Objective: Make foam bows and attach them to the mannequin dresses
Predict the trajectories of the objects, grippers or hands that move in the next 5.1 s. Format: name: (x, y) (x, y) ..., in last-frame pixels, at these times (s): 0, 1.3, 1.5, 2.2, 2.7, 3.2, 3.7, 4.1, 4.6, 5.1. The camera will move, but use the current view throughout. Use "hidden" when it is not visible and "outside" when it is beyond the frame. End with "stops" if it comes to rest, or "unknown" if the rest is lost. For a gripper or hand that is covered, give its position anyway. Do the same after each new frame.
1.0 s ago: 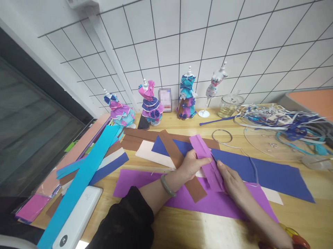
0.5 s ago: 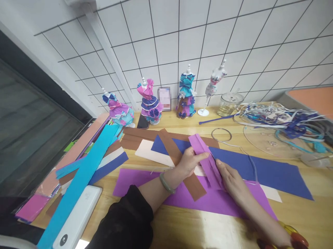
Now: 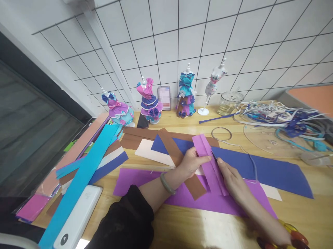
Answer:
folded purple foam strip: (210, 165) (210, 168) (211, 170) (212, 171) (212, 174) (212, 176) (213, 176) (213, 179) stops

